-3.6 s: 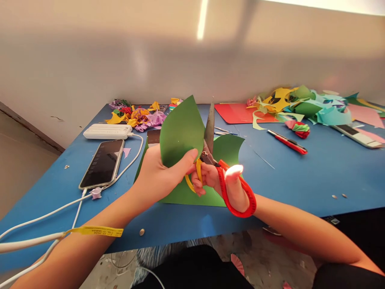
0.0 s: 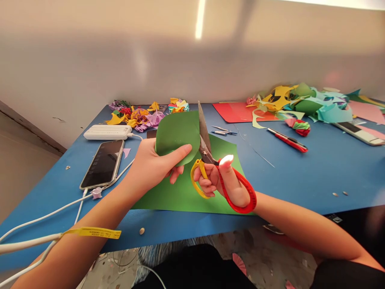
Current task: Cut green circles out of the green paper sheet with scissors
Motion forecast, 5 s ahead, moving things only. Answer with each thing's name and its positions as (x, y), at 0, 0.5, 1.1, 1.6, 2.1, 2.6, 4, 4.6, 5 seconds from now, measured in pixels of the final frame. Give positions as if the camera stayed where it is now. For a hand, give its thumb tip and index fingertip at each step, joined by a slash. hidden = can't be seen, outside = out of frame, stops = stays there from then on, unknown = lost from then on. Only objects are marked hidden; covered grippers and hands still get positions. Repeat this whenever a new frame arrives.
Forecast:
red and yellow scissors: (206, 155) (205, 154) (205, 154) (209, 153) (200, 163) (201, 161) (204, 160) (205, 157) (204, 156)
small round green paper piece: (178, 136) (176, 135) (173, 135) (178, 134) (156, 127) (169, 138) (175, 140) (172, 135) (170, 131)
left hand: (193, 149)/(181, 164) (190, 149)/(177, 164) (189, 147)/(173, 159) (199, 152)/(194, 147) (181, 135)/(177, 147) (194, 146)/(192, 167) (196, 150)/(196, 170) (193, 148)/(192, 164) (189, 146)/(183, 164)
right hand: (223, 155)/(198, 181) (218, 158)/(202, 180) (216, 159)/(206, 181) (217, 158)/(206, 179) (225, 176)/(187, 194) (232, 166)/(181, 184) (237, 161)/(194, 186) (235, 158)/(199, 186) (223, 160)/(203, 184)

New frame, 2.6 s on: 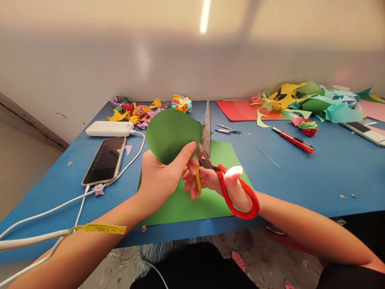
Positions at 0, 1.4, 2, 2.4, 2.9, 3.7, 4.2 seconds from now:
red and yellow scissors: (205, 160) (208, 159) (209, 156) (208, 155) (209, 150) (210, 138) (235, 120)
small round green paper piece: (172, 135) (178, 138) (176, 132) (173, 128) (174, 132) (203, 160) (222, 140)
small dark smartphone: (154, 132) (154, 132) (154, 132) (154, 132) (154, 132) (154, 132) (160, 142)
left hand: (198, 145)/(196, 166) (200, 148)/(200, 169) (197, 146)/(195, 163) (193, 144)/(186, 162) (192, 146)/(183, 154) (209, 170)/(200, 184) (167, 144)/(168, 141)
right hand: (239, 166)/(184, 183) (244, 161)/(197, 185) (241, 157)/(202, 185) (229, 160)/(206, 183) (211, 151)/(209, 171) (200, 147)/(211, 151) (232, 127)/(239, 130)

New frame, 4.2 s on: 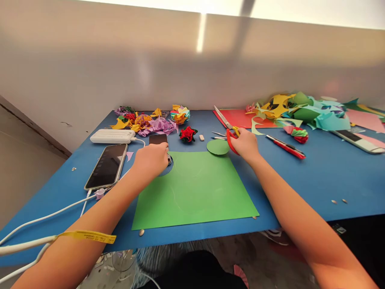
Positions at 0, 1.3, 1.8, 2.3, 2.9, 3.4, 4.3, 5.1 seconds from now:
red and yellow scissors: (230, 128) (243, 120) (238, 119) (231, 122) (227, 128) (202, 154) (205, 160) (204, 161)
large green paper sheet: (194, 186) (194, 186) (194, 186) (181, 201) (146, 88) (180, 124) (184, 127) (183, 127)
small dark smartphone: (159, 149) (155, 150) (152, 149) (151, 157) (151, 157) (151, 157) (151, 157) hidden
left hand: (166, 151)/(167, 148) (163, 164)/(169, 148) (190, 158)/(179, 152) (179, 153)/(169, 158) (143, 106)/(142, 105) (184, 138)/(183, 138) (198, 146)/(188, 171) (179, 138)/(177, 149)
right hand: (227, 135)/(234, 138) (233, 121)/(236, 130) (228, 124)/(232, 132) (226, 127)/(219, 133) (236, 128)/(211, 141) (217, 154)/(188, 170) (214, 158)/(198, 182) (223, 168)/(185, 182)

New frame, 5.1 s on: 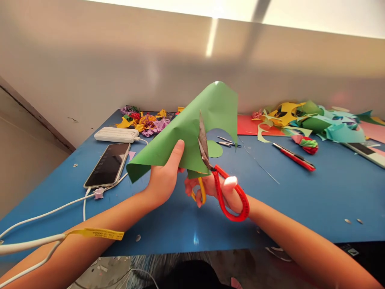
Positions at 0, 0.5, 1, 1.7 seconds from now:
large green paper sheet: (191, 130) (186, 129) (171, 137) (175, 132)
left hand: (184, 141)/(181, 152) (185, 144)/(183, 157) (180, 140)/(179, 153) (183, 148)/(185, 148)

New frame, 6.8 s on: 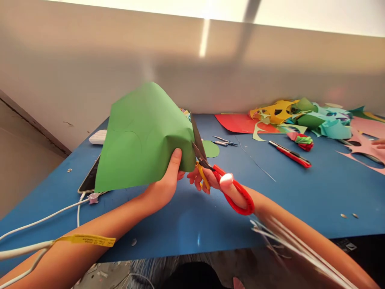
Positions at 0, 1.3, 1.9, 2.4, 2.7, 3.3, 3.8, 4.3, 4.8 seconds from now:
large green paper sheet: (147, 140) hidden (129, 136) (165, 134) (186, 133) (187, 132) (186, 132) (188, 134) (182, 138)
right hand: (222, 175)/(195, 185) (229, 168)/(204, 186) (234, 167)/(200, 186) (229, 163)/(198, 183) (225, 165)/(199, 183) (217, 166)/(198, 181) (211, 166)/(201, 182) (221, 168)/(188, 180) (232, 160)/(194, 189)

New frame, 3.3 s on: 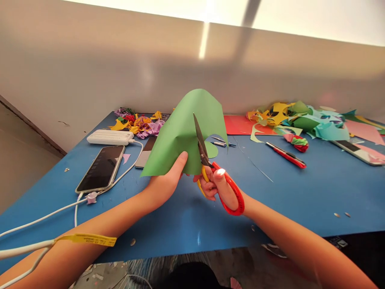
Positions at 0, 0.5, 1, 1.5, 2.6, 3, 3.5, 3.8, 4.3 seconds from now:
large green paper sheet: (186, 132) (186, 132) (187, 134) (182, 138) (185, 136) (180, 137) (188, 135) (190, 134) (199, 129)
left hand: (189, 150)/(183, 172) (180, 143)/(179, 145) (183, 143)/(181, 139) (187, 149)/(185, 143) (188, 151)/(188, 147) (190, 153)/(187, 145) (189, 149)/(185, 139) (190, 149)/(187, 137) (189, 147)/(184, 135)
right hand: (217, 166)/(197, 181) (210, 166)/(200, 181) (220, 168)/(188, 180) (231, 160)/(194, 188) (233, 168)/(202, 191) (232, 169)/(207, 192) (232, 168)/(201, 188) (233, 169)/(202, 188) (232, 174)/(203, 189)

